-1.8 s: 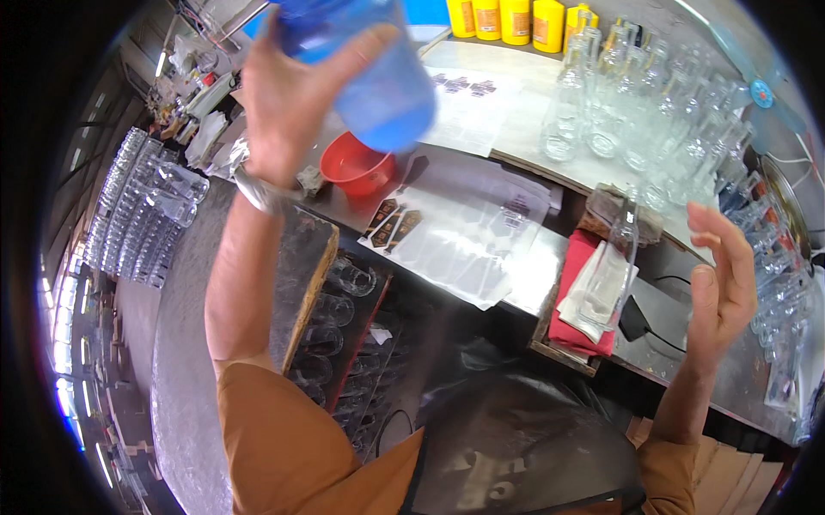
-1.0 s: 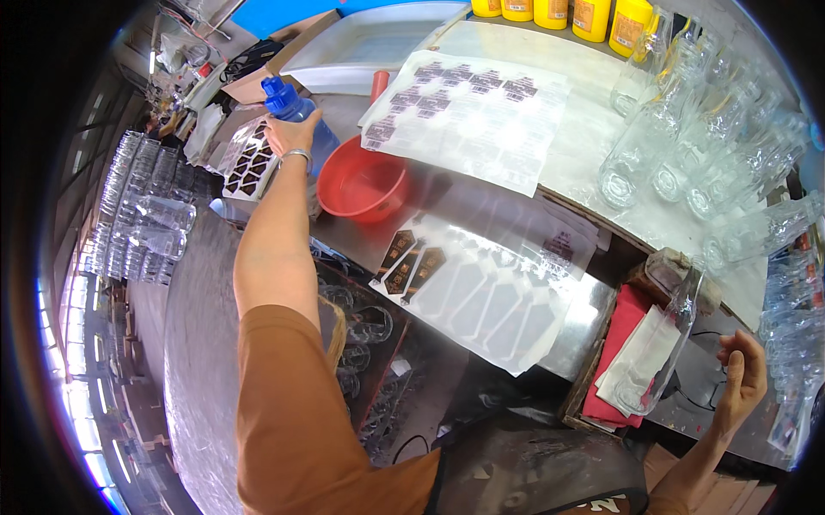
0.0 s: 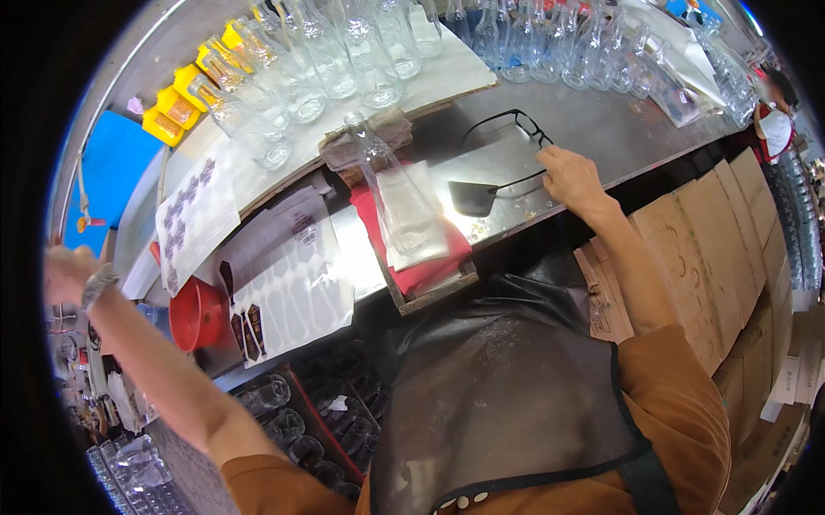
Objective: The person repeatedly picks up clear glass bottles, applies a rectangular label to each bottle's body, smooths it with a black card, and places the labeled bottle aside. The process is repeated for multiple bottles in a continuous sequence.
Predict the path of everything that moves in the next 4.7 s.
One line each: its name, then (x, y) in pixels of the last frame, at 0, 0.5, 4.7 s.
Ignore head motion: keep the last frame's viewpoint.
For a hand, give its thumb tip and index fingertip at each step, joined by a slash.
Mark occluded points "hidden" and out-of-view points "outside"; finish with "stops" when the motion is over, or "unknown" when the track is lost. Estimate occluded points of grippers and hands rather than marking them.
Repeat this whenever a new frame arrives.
black-framed eyeglasses: (526, 133) (526, 228) hidden
right hand: (550, 171)/(543, 159) (595, 204)/(589, 185) unknown

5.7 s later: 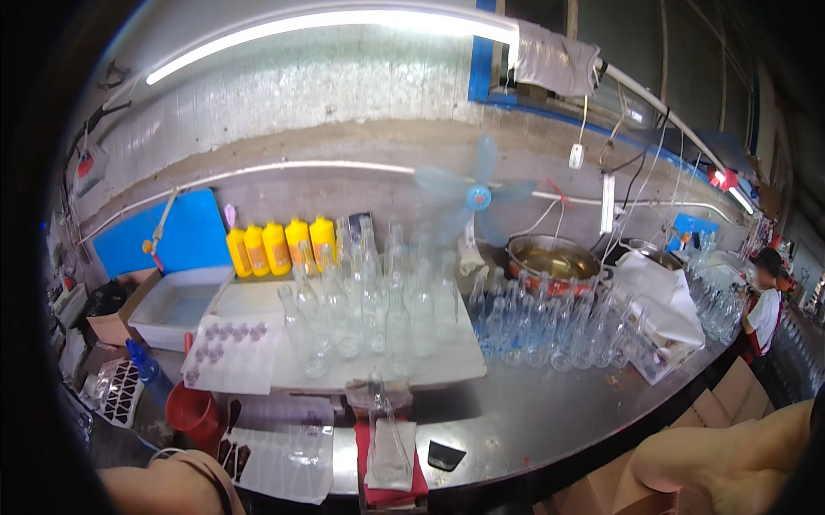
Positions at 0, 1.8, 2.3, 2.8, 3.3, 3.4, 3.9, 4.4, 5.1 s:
black smoothing card: (445, 456) (445, 456) (445, 456) (445, 456) (435, 457) (432, 455) hidden hidden (461, 461)

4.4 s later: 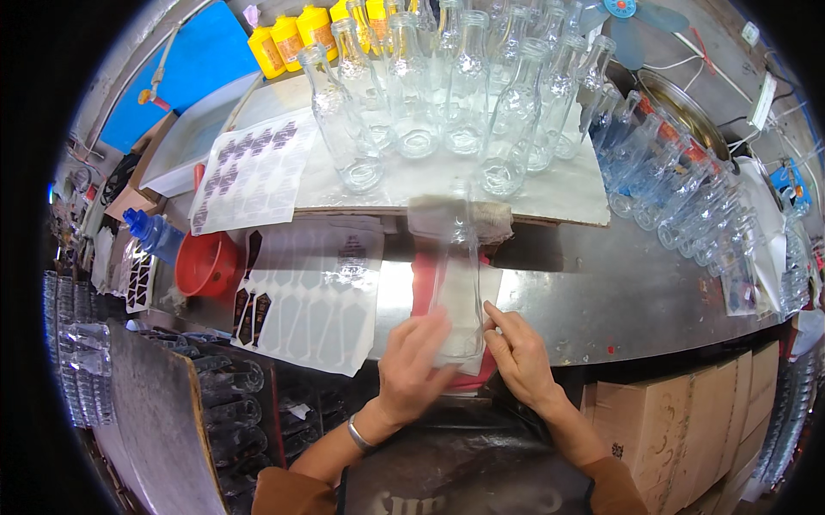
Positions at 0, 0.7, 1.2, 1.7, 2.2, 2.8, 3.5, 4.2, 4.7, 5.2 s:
black smoothing card: hidden (539, 327) (544, 333) (543, 333) (555, 332) (565, 331) (550, 338) (550, 340) (544, 336) (509, 311)
dark tie-shaped label: (254, 246) (254, 246) (254, 246) (254, 246) (254, 246) (254, 246) (354, 332) (354, 354) (401, 332) (460, 303)
left hand: (446, 359)/(443, 314) (203, 228)/(192, 230) (201, 240)/(205, 252) (283, 248)/(266, 236) (346, 359)/(330, 328) (353, 377)/(328, 339) (351, 379)/(348, 350) (350, 381)/(343, 378) (416, 287)/(407, 288) (462, 325)/(435, 278)
right hand: (483, 336)/(486, 305) (540, 301)/(538, 296) (540, 313)/(538, 306) (546, 310)/(543, 303) (560, 328)/(564, 306) (569, 329)/(571, 312) (557, 330)/(559, 313) (554, 331)/(555, 315) (549, 303)/(531, 303) (484, 252)/(465, 257)

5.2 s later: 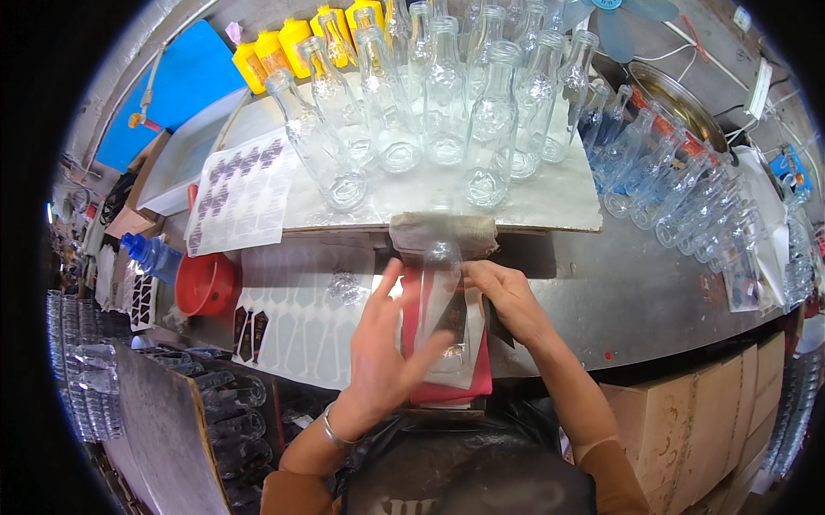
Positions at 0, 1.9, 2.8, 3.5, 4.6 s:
black smoothing card: (500, 323) hidden (503, 369) (505, 292) hidden
dark tie-shaped label: (452, 315) (433, 319) (432, 322) (451, 310) (437, 324)
left hand: (451, 341)/(421, 296) (436, 346)/(419, 284) (430, 326)/(414, 273) (446, 314)/(438, 263) (435, 313)/(402, 250)
right hand: (472, 265)/(454, 270) (463, 340)/(472, 300) (497, 313)/(483, 300) (509, 288)/(511, 259) (456, 272)/(440, 255)

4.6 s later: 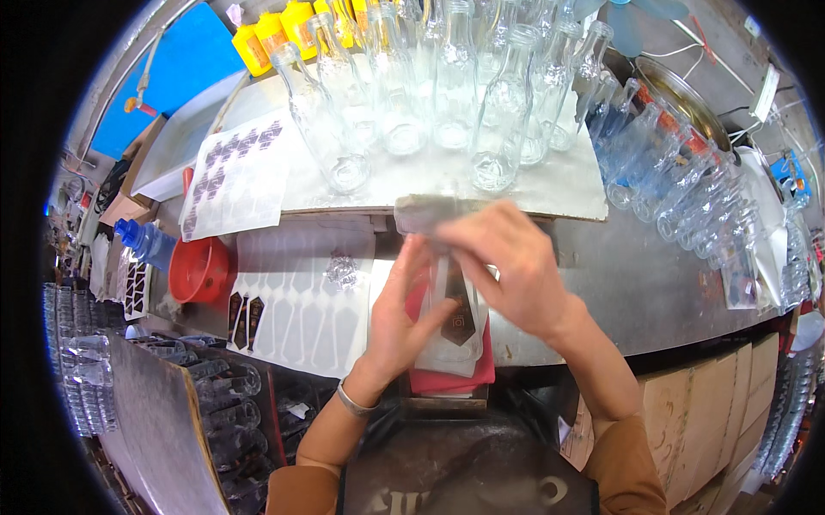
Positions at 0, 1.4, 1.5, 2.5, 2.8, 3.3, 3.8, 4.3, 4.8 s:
black smoothing card: hidden (516, 273) (513, 287) (503, 295) (501, 249) (495, 272) (490, 295) (484, 317) (501, 223)
left hand: (440, 299)/(408, 234) (455, 242)/(433, 242) (455, 238)/(434, 238) (432, 232)/(462, 247) (435, 323)/(411, 261) (457, 360)/(406, 289) (451, 362)/(397, 288) (441, 363)/(400, 287) (446, 363)/(408, 288)
right hand: (465, 257)/(450, 240) (530, 242)/(514, 235) (514, 241)/(495, 244) (468, 225)/(465, 261) (500, 245)/(495, 221) (454, 336)/(443, 325) (453, 343)/(440, 333) (490, 346)/(484, 334) (500, 223)/(497, 196)

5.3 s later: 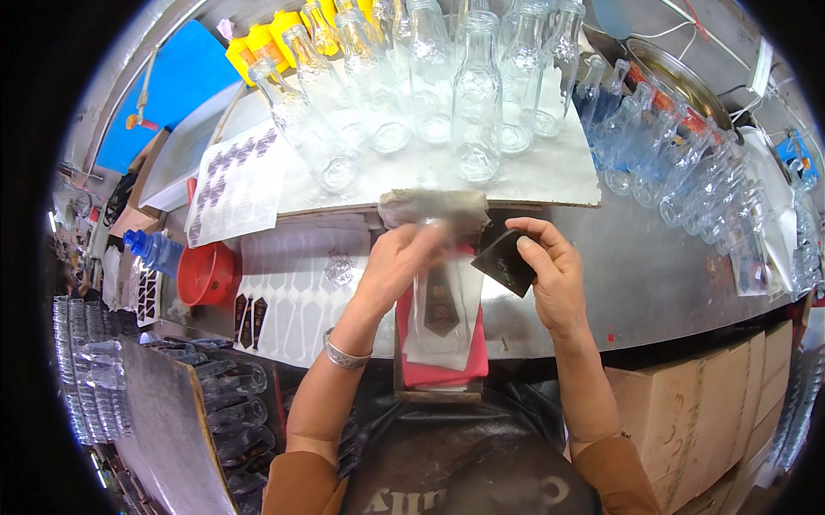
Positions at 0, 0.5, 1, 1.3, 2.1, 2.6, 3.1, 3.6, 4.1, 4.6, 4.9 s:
black smoothing card: (507, 260) (513, 296) (519, 329) (522, 348) hidden hidden hidden hidden hidden hidden (511, 360)
translucent purple-print label: (195, 230) (195, 230) (195, 230) (195, 230) (195, 230) (195, 230) (200, 223) (200, 233) (201, 249) (436, 251) (446, 309)
left hand: (436, 219)/(437, 250) (383, 246)/(398, 238) (435, 356)/(420, 297) (453, 349)/(419, 284) (257, 225)/(222, 215) (199, 262)/(206, 261) (204, 231)/(196, 225) (209, 245)/(205, 241) (216, 238)/(215, 239) (422, 277)/(426, 264) (445, 343)/(445, 325)
right hand: (519, 241)/(506, 223) (454, 274)/(436, 259) (484, 349)/(467, 341) (525, 308)/(500, 313) (517, 321)/(520, 299) (527, 298)/(529, 285) (530, 304)/(531, 288) (522, 311)/(522, 293) (526, 322)/(527, 303) (507, 331)/(509, 309) (493, 322)/(492, 301)

